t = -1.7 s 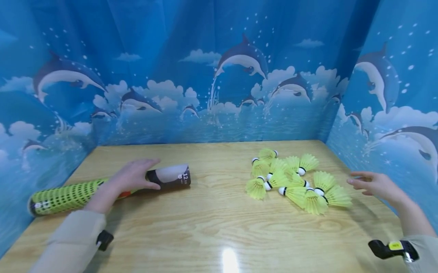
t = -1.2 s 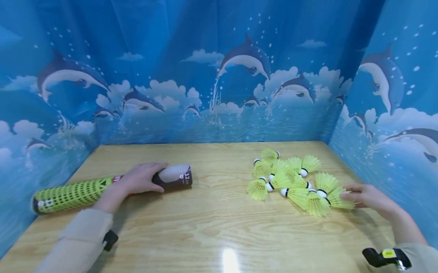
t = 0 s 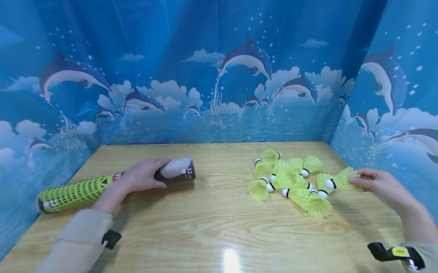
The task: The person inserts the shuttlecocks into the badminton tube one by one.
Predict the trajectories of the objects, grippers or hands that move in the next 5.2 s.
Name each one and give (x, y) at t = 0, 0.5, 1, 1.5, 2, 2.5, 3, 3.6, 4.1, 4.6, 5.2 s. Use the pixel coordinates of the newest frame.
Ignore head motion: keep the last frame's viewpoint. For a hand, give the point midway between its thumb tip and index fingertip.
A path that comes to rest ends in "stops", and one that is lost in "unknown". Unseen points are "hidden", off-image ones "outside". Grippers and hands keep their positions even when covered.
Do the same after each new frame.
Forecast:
badminton tube: (118, 185) (122, 183) (125, 182) (130, 181) (135, 181) stops
yellow shuttlecock: (342, 180) (313, 166) (285, 159) (265, 159) (245, 158) (227, 159) (217, 160) (214, 160) hidden hidden hidden
right hand: (346, 179) (320, 163) (292, 155) (273, 152) (252, 151) (233, 153) (221, 156) (214, 160) (212, 161) (211, 163) (209, 163)

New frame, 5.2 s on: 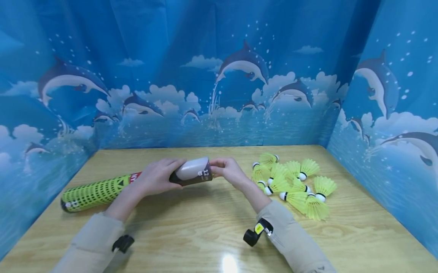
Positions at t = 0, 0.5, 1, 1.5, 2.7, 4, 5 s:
yellow shuttlecock: (278, 185) (278, 185) (278, 185) (278, 185) (278, 185) (266, 170) (226, 162)
right hand: (207, 167) (220, 166) (242, 162) (266, 168) (282, 178) (275, 164) (235, 156)

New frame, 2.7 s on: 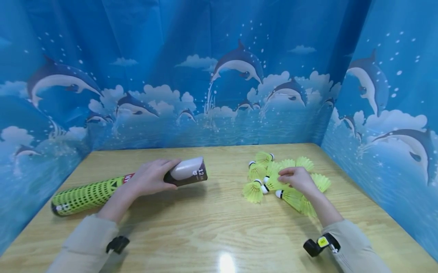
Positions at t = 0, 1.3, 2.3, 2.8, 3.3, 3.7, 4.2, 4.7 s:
yellow shuttlecock: (274, 184) (263, 169) (222, 161) (214, 163) (213, 164) (212, 165) hidden hidden
right hand: (278, 177) (270, 163) (232, 156) (221, 159) (216, 162) (214, 163) (209, 167) (213, 166)

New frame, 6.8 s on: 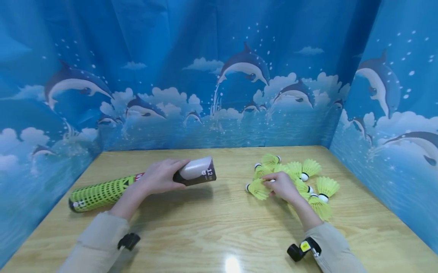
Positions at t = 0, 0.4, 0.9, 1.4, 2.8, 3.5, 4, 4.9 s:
badminton tube: (142, 184) (142, 184) (144, 184) (146, 184) (152, 183) stops
yellow shuttlecock: (258, 189) (250, 179) (233, 169) (222, 169) hidden hidden hidden hidden
yellow shuttlecock: (262, 171) (262, 171) (262, 171) (262, 171) (262, 171) (262, 171) (260, 173) (252, 173)
right hand: (262, 181) (255, 172) (239, 164) (225, 167) (221, 170) (257, 167) stops

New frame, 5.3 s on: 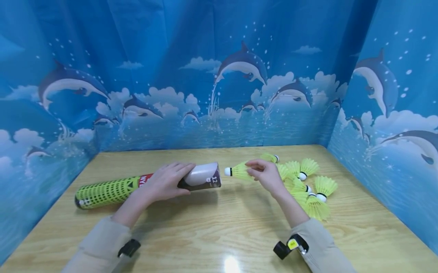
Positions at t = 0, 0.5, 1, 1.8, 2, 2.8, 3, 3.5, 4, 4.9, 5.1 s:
yellow shuttlecock: (239, 172) (226, 173) (224, 172) hidden hidden hidden hidden hidden hidden hidden hidden
right hand: (246, 167) (227, 170) (224, 170) (219, 173) (219, 173) (236, 171) (246, 171) (279, 170) (302, 179) (304, 192) (304, 193)

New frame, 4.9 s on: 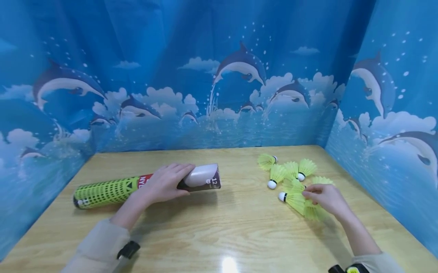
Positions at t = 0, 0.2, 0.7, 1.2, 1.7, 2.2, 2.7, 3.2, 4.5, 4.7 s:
yellow shuttlecock: (294, 200) (294, 201) (294, 200) (288, 190) (276, 182) (253, 179) (228, 176) (224, 174) hidden hidden
right hand: (303, 192) (303, 194) (303, 192) (299, 184) (287, 175) (263, 172) (236, 170) (226, 171) (218, 172) (217, 173)

